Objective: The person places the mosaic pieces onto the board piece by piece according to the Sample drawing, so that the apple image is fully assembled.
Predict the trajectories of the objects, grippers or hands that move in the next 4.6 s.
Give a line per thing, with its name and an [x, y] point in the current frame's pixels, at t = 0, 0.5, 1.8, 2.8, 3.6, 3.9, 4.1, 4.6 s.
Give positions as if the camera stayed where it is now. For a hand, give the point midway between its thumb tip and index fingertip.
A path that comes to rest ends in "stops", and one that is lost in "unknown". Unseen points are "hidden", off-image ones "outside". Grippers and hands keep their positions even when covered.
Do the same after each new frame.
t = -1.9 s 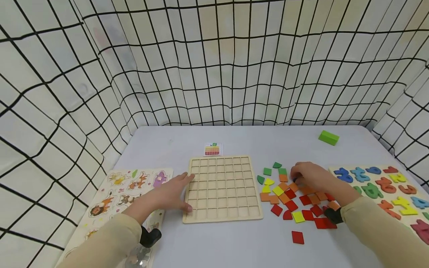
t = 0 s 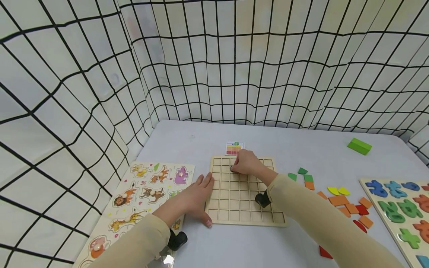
green quarter-circle tile: [302, 170] [302, 170] [301, 169] [259, 157] [243, 163] stops
right hand: [226, 169] [227, 167] [290, 170] [251, 155] [234, 161] [234, 161] [236, 160] [269, 161]

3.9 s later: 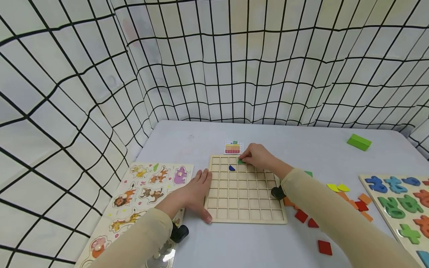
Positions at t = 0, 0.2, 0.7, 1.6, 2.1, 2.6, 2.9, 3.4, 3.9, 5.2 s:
green square tile: [290, 174] [290, 174] [290, 174] [291, 172] [258, 159] [250, 160] stops
green quarter-circle tile: [283, 182] [283, 182] [283, 182] [283, 182] [283, 182] [283, 182] [283, 182] [283, 182] [282, 181] [253, 162]
right hand: [232, 160] [234, 159] [267, 160] [279, 172] [249, 157] [241, 157] [241, 158] [255, 159] [270, 179] [243, 160]

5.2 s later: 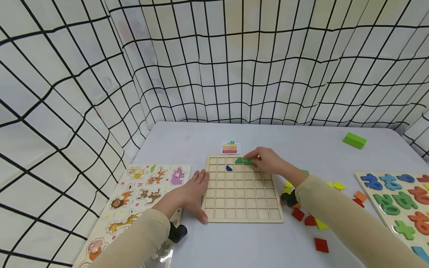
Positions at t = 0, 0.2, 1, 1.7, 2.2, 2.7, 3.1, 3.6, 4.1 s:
green square tile: [306, 172] [306, 172] [306, 172] [306, 172] [304, 173] [301, 167] [265, 162] [239, 166] [238, 168]
right hand: [240, 160] [241, 161] [239, 166] [249, 162] [291, 172] [289, 169] [255, 160] [231, 163] [229, 165]

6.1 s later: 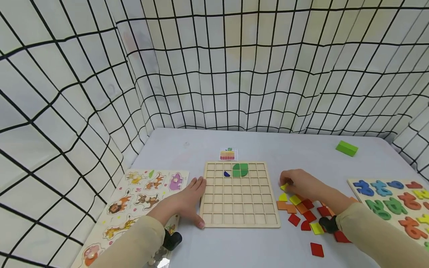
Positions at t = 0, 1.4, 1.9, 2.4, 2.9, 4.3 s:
yellow quarter-circle tile: [284, 187] [209, 181] stops
right hand: [273, 188] [201, 178] [202, 180] [222, 174] [265, 181] [280, 197]

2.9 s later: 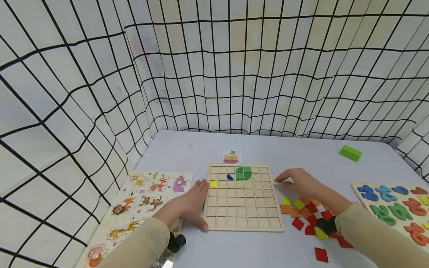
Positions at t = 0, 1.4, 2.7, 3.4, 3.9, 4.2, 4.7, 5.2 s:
yellow square tile: [299, 204] [296, 199] [221, 183] stops
right hand: [268, 184] [284, 200] [214, 181] [213, 181] [251, 176] [276, 184] [275, 204] [276, 203]

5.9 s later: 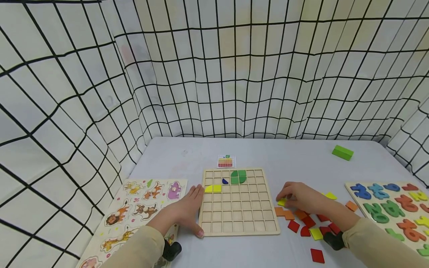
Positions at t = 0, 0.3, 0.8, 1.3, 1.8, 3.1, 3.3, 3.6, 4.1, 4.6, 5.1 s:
yellow quarter-circle tile: [282, 203] [279, 194] [240, 188] [226, 187] stops
yellow quarter-circle tile: [321, 196] [321, 196] [321, 196] [321, 196] [321, 196] [321, 196] [320, 197] [317, 191] [281, 181] [255, 179] [251, 178]
right hand: [272, 204] [268, 196] [233, 186] [218, 186] [217, 188] [310, 191] [309, 194] [303, 192] [268, 178] [243, 177] [238, 172]

